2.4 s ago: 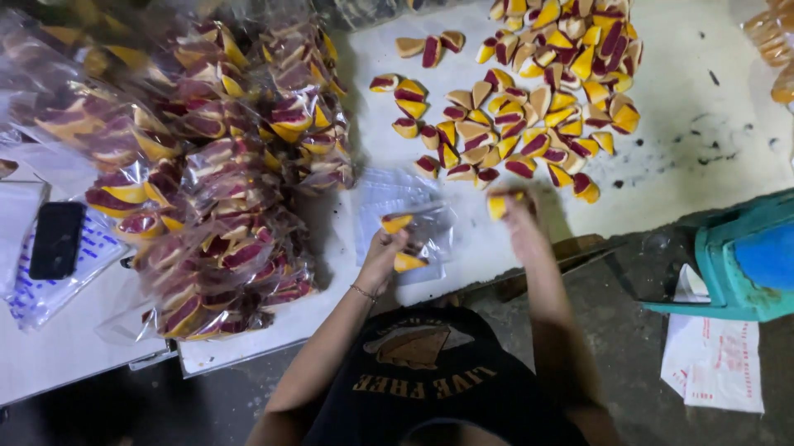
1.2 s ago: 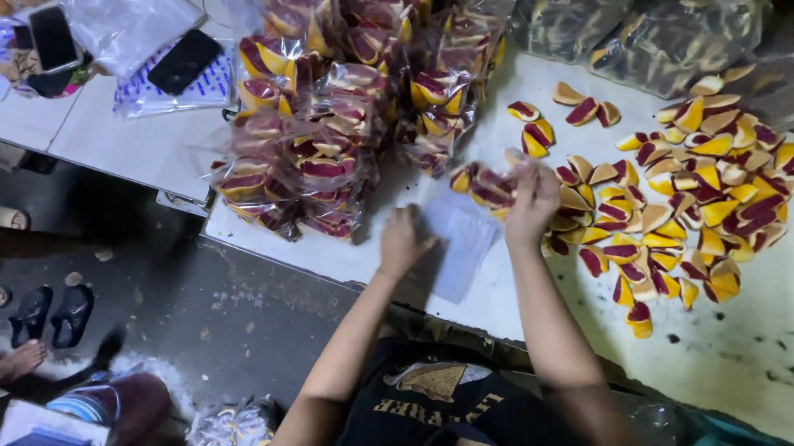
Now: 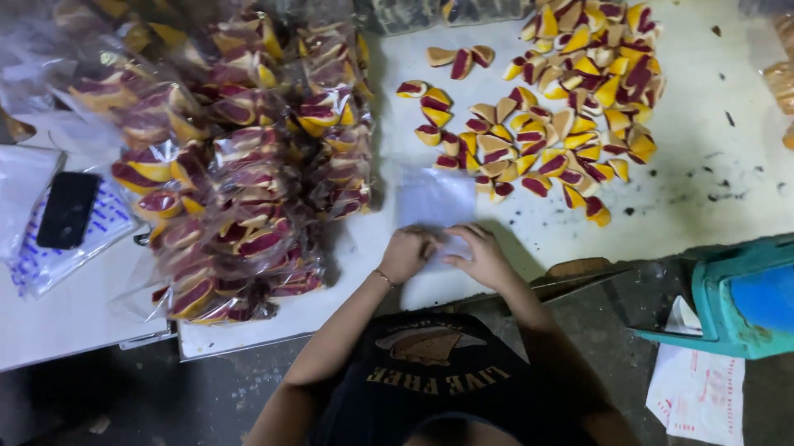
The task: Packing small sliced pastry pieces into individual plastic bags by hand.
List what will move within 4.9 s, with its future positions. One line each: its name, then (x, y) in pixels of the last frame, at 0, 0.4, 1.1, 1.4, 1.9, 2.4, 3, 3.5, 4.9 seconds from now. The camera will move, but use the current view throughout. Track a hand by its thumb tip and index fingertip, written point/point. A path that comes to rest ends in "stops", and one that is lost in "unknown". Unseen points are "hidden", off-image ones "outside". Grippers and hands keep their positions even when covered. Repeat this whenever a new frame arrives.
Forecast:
clear plastic bag of pastries: (440, 245) (489, 257) (484, 281) (478, 279) (486, 249) (471, 276) (418, 248) (426, 281) (410, 257)
bunch of yellow and purple pastry slices: hidden (509, 181) (514, 174) (513, 175) (493, 223) (468, 279) (418, 262) (429, 294) (411, 277)
bunch of tan and purple pastry slices: hidden hidden hidden hidden hidden hidden (555, 197) (522, 171) (397, 238)
left hand: (437, 247)/(434, 248) (503, 268)/(501, 277) (457, 283)/(471, 274) (452, 277)/(466, 268) (502, 249)/(509, 249) (482, 248)/(473, 268) (407, 239)/(407, 243) (414, 265)/(416, 270) (412, 246)/(408, 247)
right hand: (447, 251)/(445, 234) (486, 220)/(479, 218) (508, 185)/(510, 168) (503, 183)/(496, 164) (459, 254)/(448, 230) (466, 288)/(473, 272) (529, 203)/(544, 192) (510, 184)/(511, 173) (494, 176)/(504, 162)

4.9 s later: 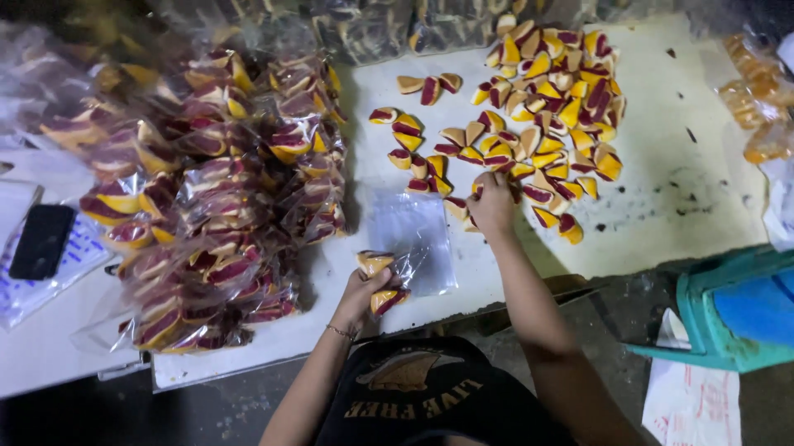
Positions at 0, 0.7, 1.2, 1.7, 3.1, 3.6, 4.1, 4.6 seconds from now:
clear plastic bag of pastries: (388, 280) (405, 300) (407, 302) (405, 271) (435, 242) (393, 279) (315, 248) (324, 252)
bunch of yellow and purple pastry slices: (388, 300) (414, 321) (418, 322) (415, 290) (449, 264) hidden hidden hidden
bunch of tan and purple pastry slices: (375, 261) (387, 294) (388, 296) (385, 260) (422, 234) (373, 284) hidden hidden
bunch of yellow and purple pastry slices: (486, 188) (481, 186) (476, 131) (466, 128) (460, 228) hidden hidden hidden
left hand: (389, 269)/(388, 270) (406, 289)/(399, 292) (402, 287)/(400, 288) (399, 258)/(400, 255) (453, 236)/(431, 226) (385, 270)/(387, 258) (324, 266)/(326, 267) (418, 279)/(415, 274)
right hand: (470, 197)/(479, 184) (475, 192)/(474, 179) (475, 146)/(470, 124) (466, 143)/(467, 119) (454, 240)/(448, 214) (430, 257)/(458, 224) (320, 229)/(315, 223) (421, 296)/(407, 253)

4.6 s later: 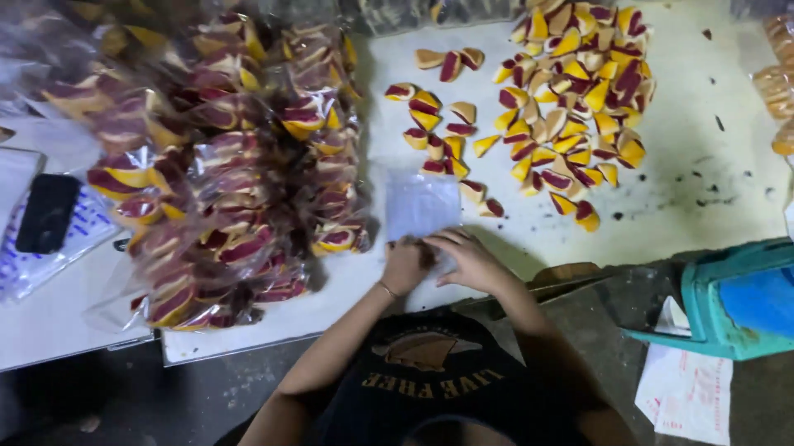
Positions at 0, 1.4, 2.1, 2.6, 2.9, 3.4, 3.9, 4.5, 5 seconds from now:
clear plastic bag of pastries: (434, 251) (438, 286) (436, 259) (517, 259) (538, 272) (445, 262) (430, 255) (478, 266) (511, 267)
bunch of yellow and purple pastry slices: hidden (488, 90) (499, 106) (510, 260) (526, 282) (436, 278) (420, 268) (471, 283) (497, 287)
yellow and purple pastry slice: hidden hidden hidden hidden hidden (528, 163) (529, 180) (437, 325) (437, 325)
left hand: (434, 267)/(430, 261) (412, 290)/(430, 278) (422, 253)/(436, 241) (535, 229)/(525, 205) (536, 256)/(524, 264) (440, 247)/(438, 251) (428, 236)/(426, 240) (496, 257)/(486, 250) (515, 257)/(506, 249)
right hand: (438, 285)/(425, 241) (483, 104)/(483, 84) (475, 133)/(485, 108) (509, 269)/(504, 253) (533, 288)/(532, 272) (509, 209)/(515, 197) (519, 190)/(526, 174) (488, 257)/(487, 248) (546, 247)/(548, 238)

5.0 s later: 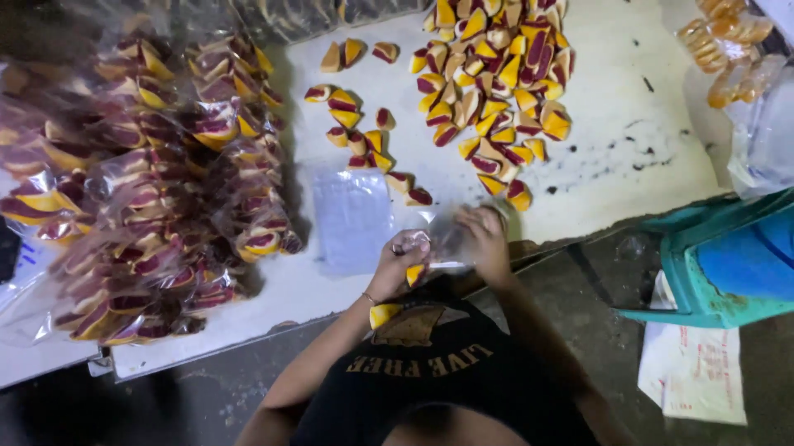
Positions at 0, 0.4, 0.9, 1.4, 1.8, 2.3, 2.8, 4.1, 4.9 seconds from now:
clear plastic bag of pastries: (428, 251) (389, 206) (381, 263) (384, 259) (366, 253) (360, 248) (390, 260) (386, 278) (383, 275)
bunch of yellow and purple pastry slices: (416, 273) (386, 226) (376, 284) (374, 283) (356, 273) (346, 261) (376, 277) (378, 293) (372, 292)
yellow and purple pastry slice: (383, 315) (414, 292) (482, 251) (463, 207) (470, 241) (439, 265) (416, 262) hidden hidden
yellow and purple pastry slice: hidden hidden hidden hidden hidden hidden (477, 184) (492, 181) (466, 287)
left hand: (428, 241)/(424, 234) (394, 196)/(386, 189) (376, 252)/(368, 243) (374, 251)/(367, 241) (358, 240)/(354, 229) (357, 229)/(357, 218) (394, 244)/(396, 228) (362, 253)/(368, 256) (367, 247)/(368, 254)
right hand: (462, 229)/(461, 219) (416, 305)/(401, 288) (473, 259)/(475, 255) (469, 214)/(456, 204) (467, 245)/(457, 232) (431, 268)/(432, 249) (412, 257)/(418, 253) (480, 202)/(487, 188) (492, 276)/(479, 265)

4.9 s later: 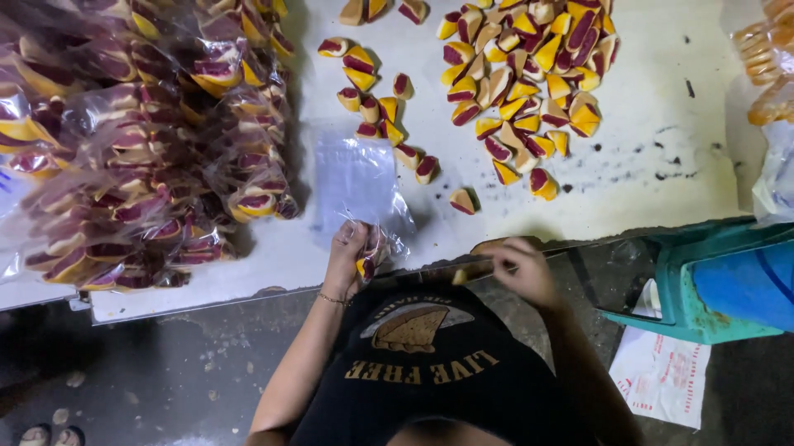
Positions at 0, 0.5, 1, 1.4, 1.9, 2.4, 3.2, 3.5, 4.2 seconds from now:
clear plastic bag of pastries: (378, 251) (393, 248) (394, 247) (443, 242) (408, 225) (338, 244) (375, 229) (406, 227) (261, 248)
bunch of yellow and purple pastry slices: (365, 268) (381, 263) (388, 263) (435, 270) (402, 246) (331, 266) (375, 256) (415, 252) hidden
yellow and purple pastry slice: (463, 275) (468, 274) (479, 199) (457, 218) (402, 207) (321, 227) (355, 220) (391, 221) hidden
bunch of tan and purple pastry slices: hidden hidden hidden hidden hidden (452, 171) (474, 164) (425, 205) hidden
left hand: (365, 220)/(365, 228) (380, 217)/(379, 226) (384, 222)/(382, 225) (455, 233)/(448, 207) (425, 213)/(419, 203) (343, 230)/(340, 224) (377, 218)/(372, 205) (427, 222)/(402, 205) (230, 258)/(239, 256)
right hand: (491, 266)/(479, 253) (451, 279)/(464, 266) (467, 209)/(479, 189) (455, 231)/(455, 215) (430, 205)/(419, 189) (453, 170)/(461, 167) (460, 173)/(483, 155) (428, 228)/(427, 198) (263, 229)/(263, 229)

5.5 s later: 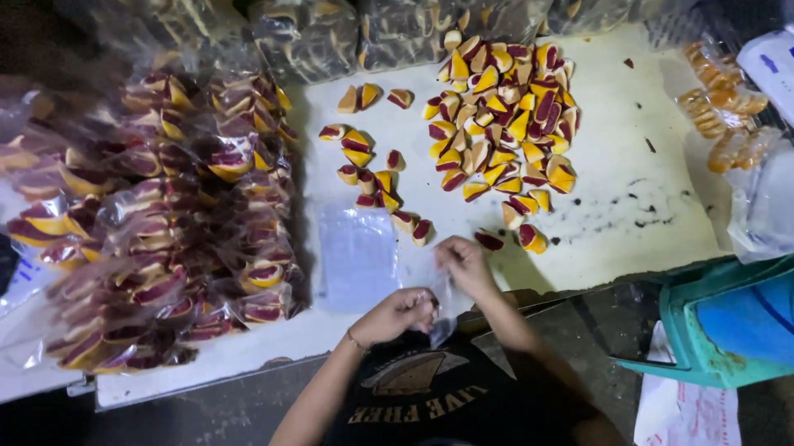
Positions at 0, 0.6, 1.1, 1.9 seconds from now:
clear plastic bag: (440, 304) (397, 324) (382, 333) (359, 316)
bunch of yellow and purple pastry slices: hidden (478, 162) (452, 194) (442, 196)
left hand: (422, 304)/(422, 316) (365, 317)/(379, 302) (354, 319)/(372, 299) (343, 295)/(363, 284)
right hand: (437, 253)/(436, 259) (468, 169)/(473, 155) (452, 199)/(463, 190) (444, 197)/(447, 182)

